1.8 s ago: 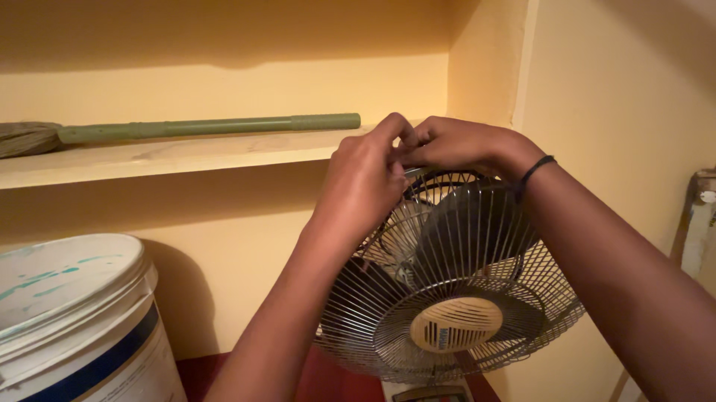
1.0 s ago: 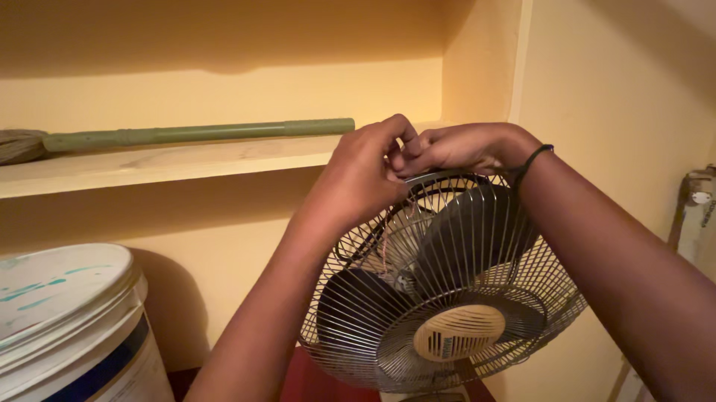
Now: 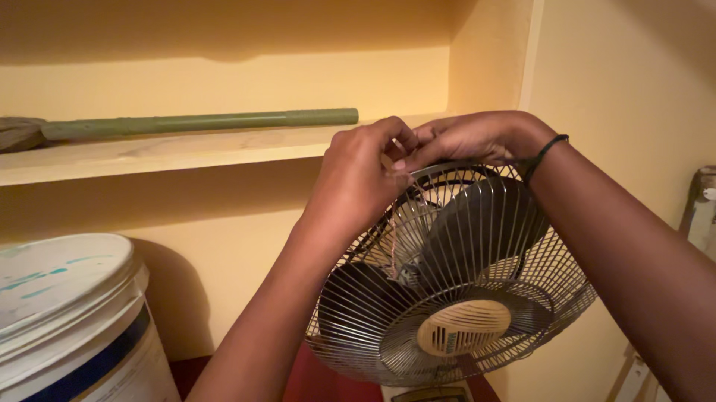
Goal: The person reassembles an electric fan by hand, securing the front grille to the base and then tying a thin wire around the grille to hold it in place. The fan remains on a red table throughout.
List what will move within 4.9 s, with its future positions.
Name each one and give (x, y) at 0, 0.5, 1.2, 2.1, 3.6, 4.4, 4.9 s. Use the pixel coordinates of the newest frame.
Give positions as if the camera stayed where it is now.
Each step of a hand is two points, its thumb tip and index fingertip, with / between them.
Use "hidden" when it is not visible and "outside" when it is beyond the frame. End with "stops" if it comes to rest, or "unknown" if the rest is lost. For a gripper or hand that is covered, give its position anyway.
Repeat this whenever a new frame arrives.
thin copper-colored wire: (397, 214) (398, 217) (399, 220) (406, 227) (422, 220) (433, 195) (468, 208)
left hand: (403, 173)/(407, 146) (410, 176)/(400, 153) (402, 174)/(385, 157) (409, 179)/(375, 172) (402, 173)/(426, 139) (400, 157)/(411, 144) (426, 169)/(432, 159)
right hand: (403, 167)/(397, 177) (421, 166)/(408, 148) (410, 182)/(411, 167) (404, 182)/(403, 165) (416, 193)/(414, 175) (432, 157)/(431, 147) (495, 142)/(464, 140)

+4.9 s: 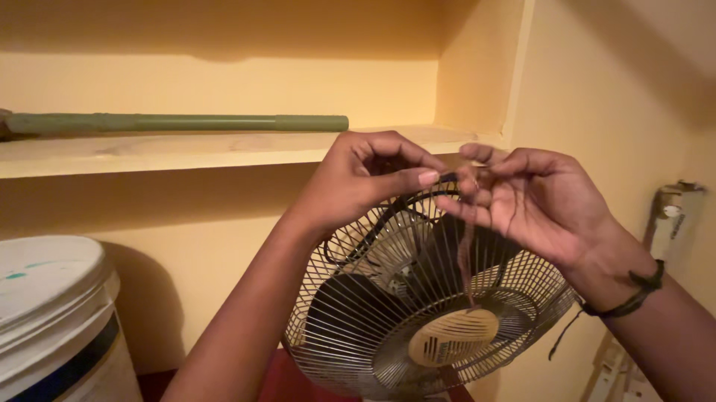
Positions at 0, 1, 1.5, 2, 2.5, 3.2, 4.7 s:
thin copper-colored wire: (468, 218) (407, 195) (416, 188) (414, 185) (415, 185) (419, 181) (410, 175)
left hand: (429, 178)/(434, 168) (404, 193)/(405, 145) (402, 172)/(403, 167) (401, 186)/(411, 185) (402, 184)/(418, 185) (410, 182)/(415, 183) (402, 147)/(408, 157)
right hand: (496, 154)/(465, 151) (411, 202)/(407, 184) (425, 203)/(433, 197) (412, 200)/(422, 194) (415, 202)/(432, 192) (416, 201)/(431, 189) (420, 193)/(436, 190)

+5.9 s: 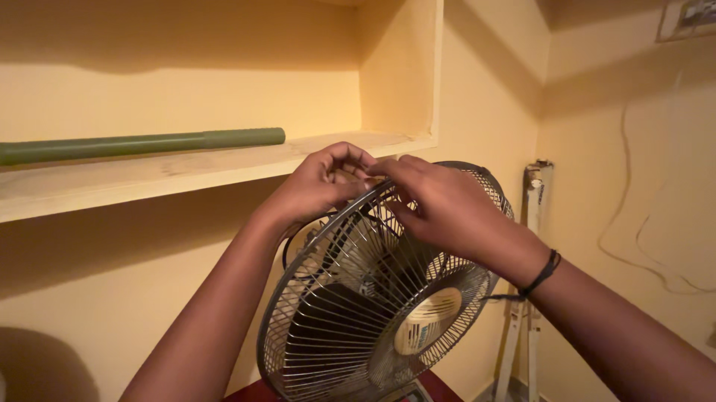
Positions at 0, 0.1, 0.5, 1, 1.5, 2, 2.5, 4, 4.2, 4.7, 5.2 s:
thin copper-colored wire: (373, 185) (374, 188) (380, 186) (377, 197) (378, 193) (378, 180) (378, 166) (383, 158) (380, 155) (387, 164) (380, 151)
left hand: (368, 188)/(374, 165) (367, 190)/(374, 172) (371, 182)/(367, 176) (364, 194)/(361, 191) (370, 190)/(368, 197) (342, 135)/(354, 152) (359, 122)/(377, 135) (373, 136)/(361, 108) (378, 133)/(368, 116) (366, 155)/(367, 147) (376, 151)/(377, 151)
right hand: (394, 210)/(372, 170) (391, 208)/(377, 178) (389, 202)/(392, 184) (388, 205)/(395, 186) (387, 208)/(395, 192) (403, 195)/(404, 187) (412, 152)/(404, 164) (377, 153)/(372, 134) (380, 143)/(378, 139) (386, 143)/(386, 142) (387, 135)/(392, 135)

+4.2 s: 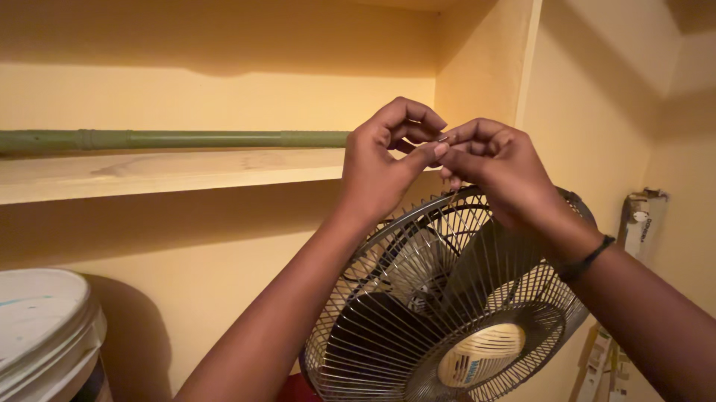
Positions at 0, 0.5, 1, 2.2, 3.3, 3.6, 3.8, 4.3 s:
thin copper-colored wire: (445, 165) (452, 175) (446, 161) (452, 182) (434, 188) (436, 189) (439, 188) (441, 194)
left hand: (446, 143)/(438, 124) (430, 164)/(433, 156) (441, 161)/(443, 161) (448, 168)/(433, 168) (407, 159)/(397, 167) (407, 155)/(396, 160) (409, 155)/(399, 161) (428, 154)/(414, 159)
right hand: (447, 153)/(446, 148) (454, 153)/(454, 152) (456, 145)/(461, 145) (454, 149)/(450, 155) (487, 172)/(495, 177) (483, 172)/(493, 178) (486, 175)/(492, 180) (466, 148)/(479, 155)

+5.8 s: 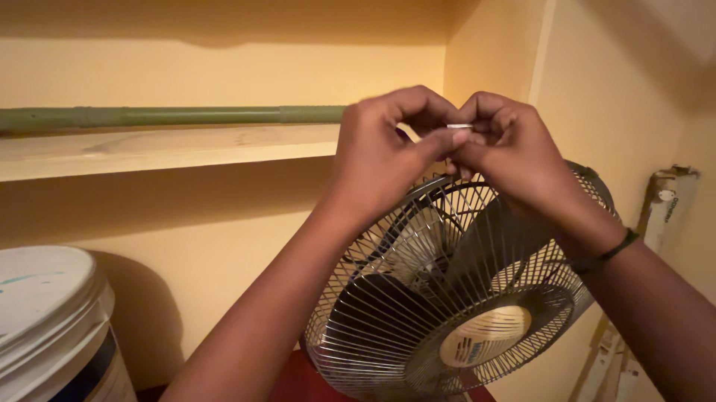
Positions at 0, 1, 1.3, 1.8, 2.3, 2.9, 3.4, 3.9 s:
thin copper-colored wire: (458, 151) (455, 154) (452, 154) (458, 144) (449, 168) stops
left hand: (458, 137)/(453, 121) (424, 113)/(416, 124) (430, 112)/(420, 124) (455, 167)/(440, 127) (412, 134)/(408, 132) (436, 164)/(431, 156) (420, 147)/(432, 145) (435, 146)/(432, 138)
right hand: (447, 138)/(453, 133) (462, 137)/(456, 135) (464, 132)/(449, 123) (478, 129)/(457, 102) (483, 141)/(461, 115) (470, 175)/(462, 156) (479, 183)/(478, 165) (472, 190)/(475, 181)

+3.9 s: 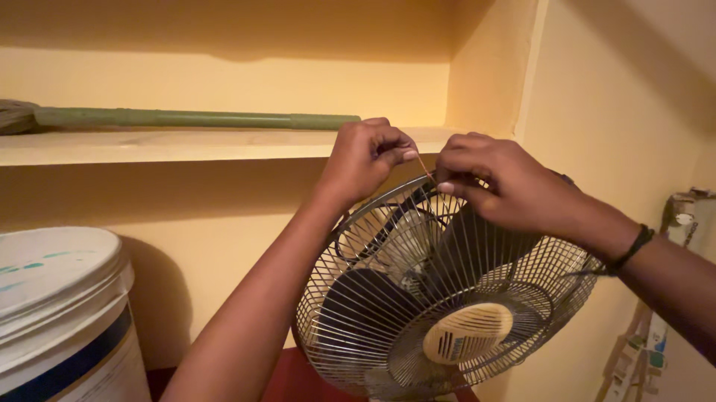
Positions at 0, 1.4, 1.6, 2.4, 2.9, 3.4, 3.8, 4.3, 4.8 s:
left hand: (413, 155)/(411, 148) (417, 170)/(422, 156) (414, 170)/(413, 162) (418, 167)/(393, 129) (425, 171)/(418, 152) (418, 145)/(415, 148) (415, 151)/(423, 162) (425, 137)/(422, 158) (423, 148)/(418, 148)
right hand: (438, 192)/(442, 185) (440, 166)/(433, 159) (438, 167)/(431, 163) (429, 167)/(413, 144) (436, 160)/(432, 156) (435, 161)/(435, 156) (435, 160)/(435, 157) (437, 161)/(435, 156) (442, 162)/(438, 157)

